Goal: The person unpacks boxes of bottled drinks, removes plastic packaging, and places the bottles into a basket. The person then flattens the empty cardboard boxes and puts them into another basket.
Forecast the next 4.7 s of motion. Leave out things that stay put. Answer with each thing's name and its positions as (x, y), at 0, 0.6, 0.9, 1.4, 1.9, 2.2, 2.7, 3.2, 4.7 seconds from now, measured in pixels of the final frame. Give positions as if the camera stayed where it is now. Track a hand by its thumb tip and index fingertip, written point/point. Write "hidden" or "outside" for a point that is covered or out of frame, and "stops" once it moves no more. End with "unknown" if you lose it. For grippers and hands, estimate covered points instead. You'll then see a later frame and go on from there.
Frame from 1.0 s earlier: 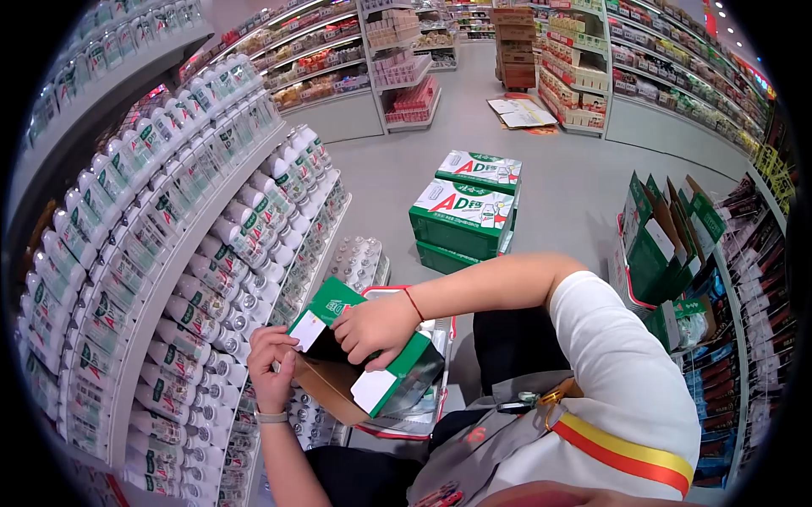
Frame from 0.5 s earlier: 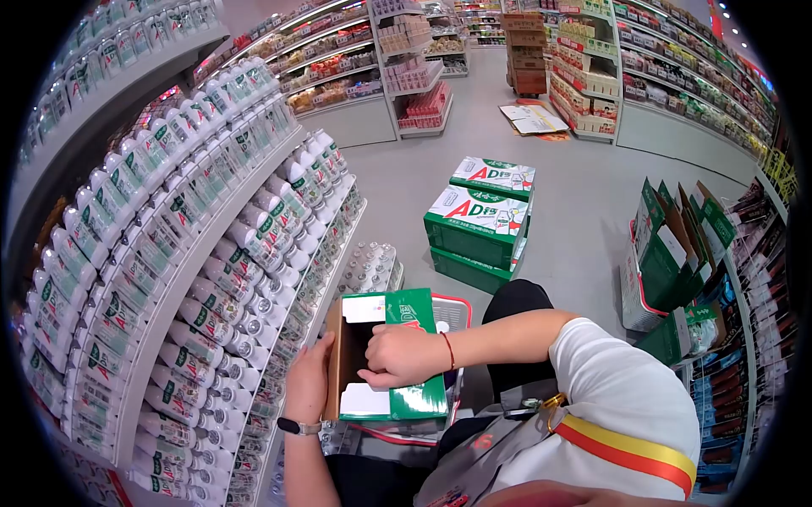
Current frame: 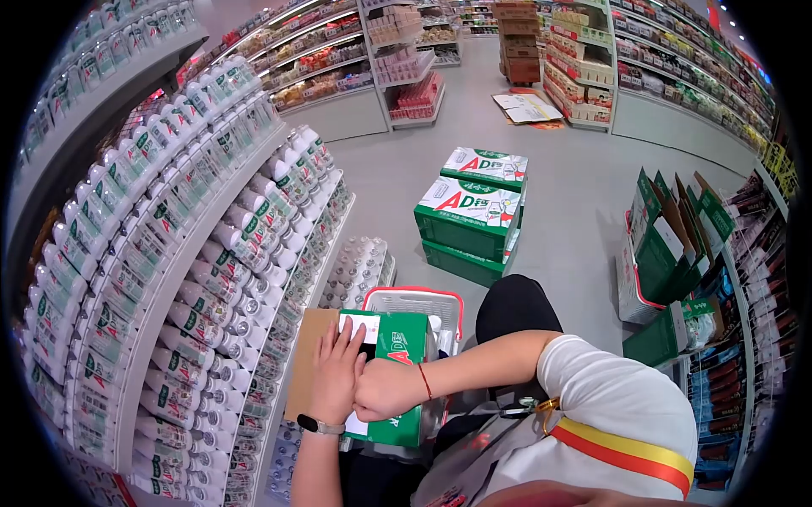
green and white cardboard drink box: (374, 376) (374, 374) (362, 379) (359, 375) (363, 409) (379, 424) (376, 396) (363, 434) (544, 161)
left hand: (361, 357)/(361, 327) (350, 366)/(349, 333) (341, 370)/(339, 341) (337, 374)/(321, 337) (328, 376)/(326, 334) (333, 397)/(326, 377) (377, 396)/(375, 380) outside (320, 288)/(268, 256)
right hand: (364, 406)/(378, 398) (359, 382)/(377, 383) (340, 385)/(354, 370) (340, 333)/(355, 329) (349, 399)/(367, 390) (368, 476)/(384, 462) (419, 388)/(409, 356) (438, 409)/(385, 370) (597, 209)/(590, 199)

